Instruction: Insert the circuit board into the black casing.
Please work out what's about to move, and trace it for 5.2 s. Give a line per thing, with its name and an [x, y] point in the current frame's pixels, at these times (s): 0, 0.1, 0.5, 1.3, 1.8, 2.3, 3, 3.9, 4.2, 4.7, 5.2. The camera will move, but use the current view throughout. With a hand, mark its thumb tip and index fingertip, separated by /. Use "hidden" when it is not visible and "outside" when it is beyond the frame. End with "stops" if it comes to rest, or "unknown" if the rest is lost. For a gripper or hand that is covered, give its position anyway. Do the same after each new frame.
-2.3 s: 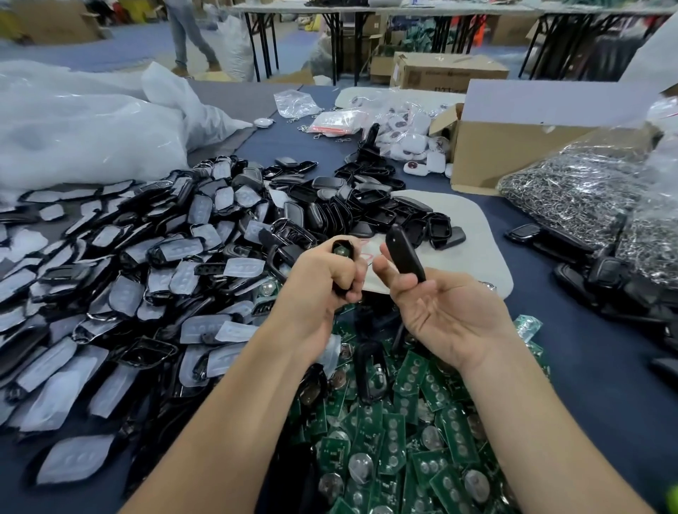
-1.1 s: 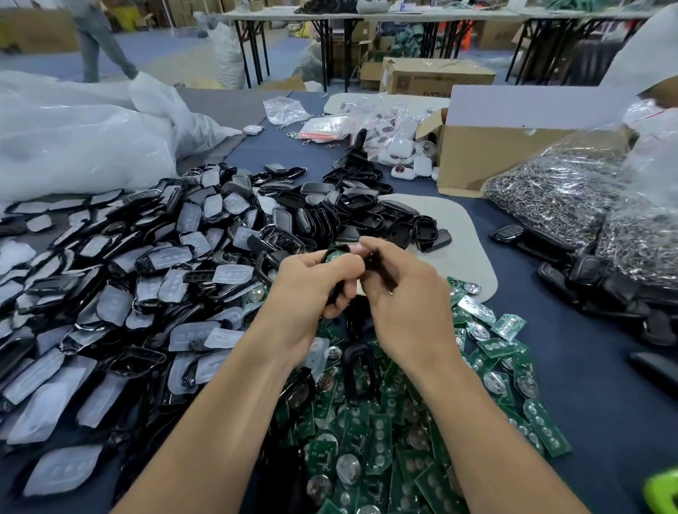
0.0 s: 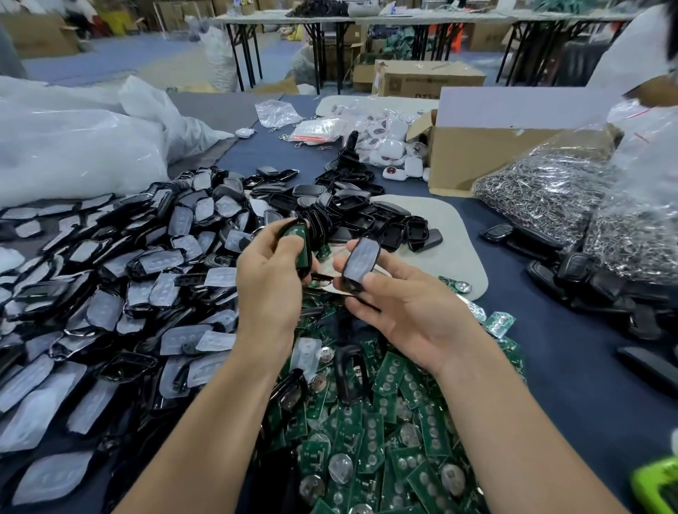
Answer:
black key fob casing with circuit board: [298, 246] [308, 248] [332, 265] [347, 271] [357, 280] [347, 271] [349, 255] [362, 262] [349, 262] [357, 256] [355, 257]
black key fob cover with button pad: [360, 263] [357, 264] [349, 268] [353, 270] [361, 280] [349, 269] [351, 255] [364, 261] [351, 261] [360, 256] [358, 257]
left hand: [291, 238]/[312, 227] [304, 238]/[317, 222] [334, 254]/[335, 228] [346, 284]/[353, 244] [344, 266]/[352, 252] [350, 271]/[360, 252] [354, 241]/[372, 251] [371, 268]/[374, 239] [351, 251]/[366, 234] [348, 262]/[354, 230] [347, 266]/[354, 246]
right hand: [356, 279]/[346, 248] [353, 282]/[343, 251] [345, 297]/[336, 259] [350, 296]/[341, 251] [358, 297]/[345, 239] [361, 271]/[353, 255] [345, 267]/[338, 264] [367, 280]/[357, 249] [366, 268]/[363, 252] [359, 272]/[357, 241] [350, 282]/[358, 241]

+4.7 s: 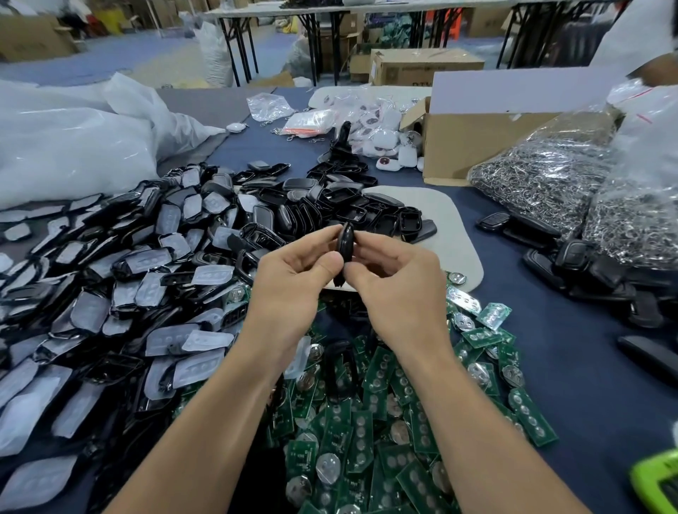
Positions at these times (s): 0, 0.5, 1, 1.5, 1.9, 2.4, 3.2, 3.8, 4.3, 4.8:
black key fob casing with circuit board: [344, 250] [343, 251] [347, 247] [348, 251] [348, 252] [353, 254] [350, 268] [339, 256] [346, 246] [329, 257]
black key fob cover with button pad: [347, 250] [346, 251] [350, 247] [351, 251] [351, 252] [356, 254] [353, 268] [341, 254] [347, 246] [331, 257]
left hand: [336, 257]/[341, 224] [335, 261]/[342, 240] [337, 256]/[338, 236] [340, 263]/[341, 240] [340, 268]/[341, 243] [344, 271]/[350, 241] [343, 257]/[351, 249] [334, 258]/[340, 240] [354, 240]/[360, 235] [311, 226]/[345, 245]
right hand: [346, 266]/[342, 234] [337, 277]/[345, 235] [340, 274]/[351, 239] [341, 281]/[346, 241] [338, 287]/[343, 243] [342, 291]/[345, 248] [347, 280]/[328, 241] [348, 265]/[341, 241] [343, 256]/[342, 247] [320, 274]/[318, 268]

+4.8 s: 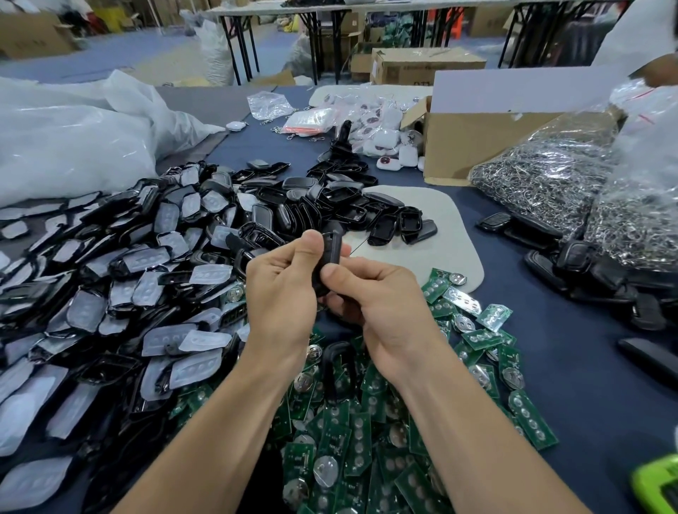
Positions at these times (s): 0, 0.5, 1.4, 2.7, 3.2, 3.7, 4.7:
black key fob casing with circuit board: [328, 258] [349, 253] [333, 252] [352, 259] [381, 247] hidden hidden
black key fob cover with button pad: [331, 258] [350, 251] [334, 250] [353, 258] [382, 246] hidden hidden
black key fob casing: [410, 224] [410, 224] [410, 224] [410, 224] [410, 224] [408, 217] [311, 239]
left hand: [310, 226]/[344, 245] [344, 256]/[351, 227] [345, 253]/[347, 245] [369, 278]/[359, 230] [319, 266]/[326, 227] [298, 262]/[308, 229] [311, 240]/[310, 216]
right hand: [319, 275]/[317, 269] [349, 274]/[347, 245] [351, 257]/[348, 247] [339, 289]/[330, 265] [361, 274]/[356, 255] [387, 263]/[399, 216] [377, 289]/[381, 290]

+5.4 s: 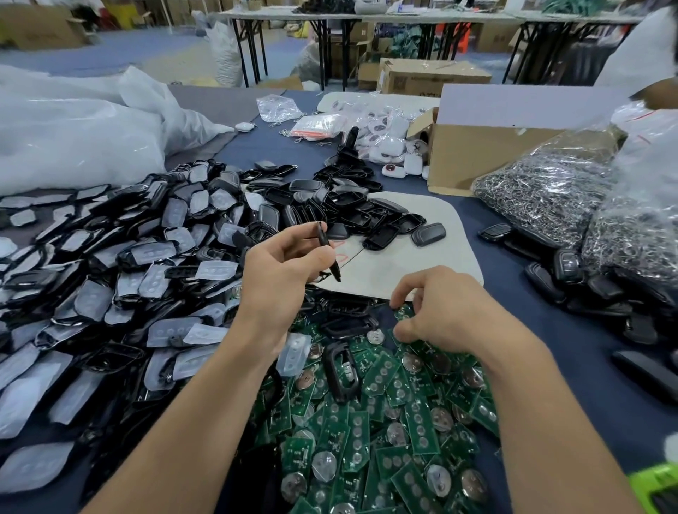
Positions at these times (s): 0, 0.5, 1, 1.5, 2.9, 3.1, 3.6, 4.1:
black key fob casing: [328, 252] [345, 259] [350, 257] [343, 260] [350, 275] [351, 278] [344, 271] [344, 275]
green circuit board: hidden [374, 267] [388, 250] [379, 253] [353, 276] [353, 278] [344, 272] [345, 277]
left hand: [330, 251]/[329, 227] [339, 262]/[342, 229] [340, 266]/[354, 231] [338, 285]/[345, 245] [343, 295]/[353, 253] [348, 288]/[353, 258] [336, 276]/[344, 252] [345, 286]/[350, 261]
right hand: [391, 333]/[396, 312] [381, 279]/[375, 264] [389, 256]/[382, 226] [385, 257]/[396, 247] [357, 278]/[363, 269] [359, 282]/[367, 282] [350, 269]/[365, 258] [356, 282]/[351, 262]

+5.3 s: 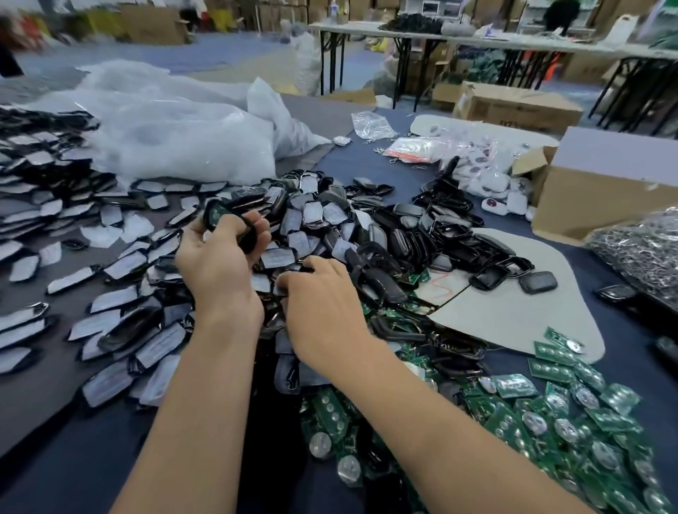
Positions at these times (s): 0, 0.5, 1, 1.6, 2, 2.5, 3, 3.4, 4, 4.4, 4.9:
black key fob casing: [230, 225] [378, 272] [407, 296] [388, 279] [442, 318] [407, 295] [429, 314] [448, 314] [453, 321] [466, 327] [457, 322]
green circuit board: [220, 216] [378, 272] [407, 296] [388, 279] [440, 317] [407, 297] [431, 313] hidden hidden hidden hidden
black key fob cover with button pad: hidden [433, 317] [454, 307] [440, 289] [467, 322] [478, 313] [460, 309] [455, 313] [459, 321] [466, 326] [459, 320]
left hand: [240, 226]/[224, 217] [382, 289]/[400, 281] [429, 318]/[440, 305] [420, 297]/[423, 282] [450, 318]/[472, 305] [412, 280]/[434, 286] [429, 305]/[436, 281] [458, 325]/[451, 291] [468, 337]/[459, 297] [440, 312]/[451, 301] [441, 309]/[456, 302]
right hand: [294, 309]/[285, 293] [456, 313]/[435, 308] [473, 307]/[457, 305] [474, 309]/[474, 311] [467, 305]/[460, 314] [471, 316]/[482, 304] [446, 331]/[457, 304] [439, 338]/[450, 312] [436, 346]/[454, 314] [453, 343]/[455, 299] [452, 328]/[452, 307]

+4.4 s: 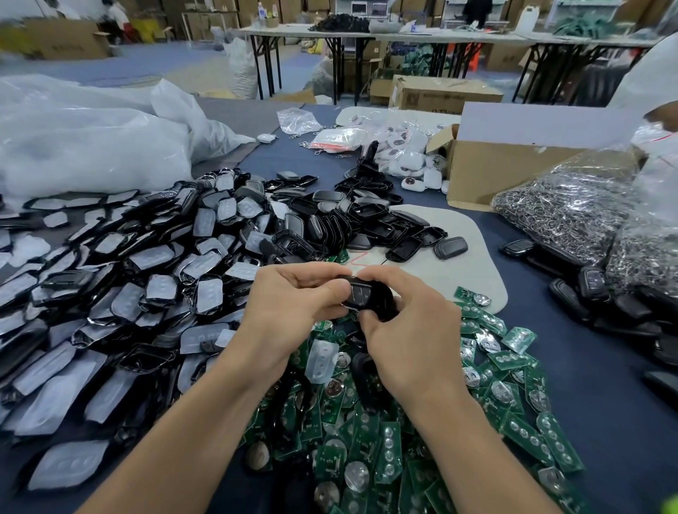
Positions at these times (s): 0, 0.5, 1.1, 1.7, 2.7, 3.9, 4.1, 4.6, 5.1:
black key fob casing: [369, 297] [360, 294] [347, 281] [341, 287] [358, 267] [343, 288] [340, 282] [345, 287] [356, 279]
black key fob cover with button pad: [369, 296] [362, 292] [349, 281] [343, 287] [360, 266] [344, 285] [341, 279] [346, 285] [357, 276]
left hand: [346, 287]/[353, 275] [346, 284]/[355, 274] [350, 253]/[370, 255] [330, 240]/[367, 265] [354, 259]/[373, 264] [363, 292]/[365, 288] [362, 290]/[362, 283] [364, 290]/[366, 282] [367, 290]/[368, 254]
right hand: [361, 315]/[351, 271] [358, 301]/[353, 279] [346, 289]/[340, 286] [338, 296]/[334, 290] [352, 286]/[349, 279] [365, 295]/[367, 290] [364, 288]/[360, 282] [363, 296]/[368, 286] [372, 289]/[375, 273]

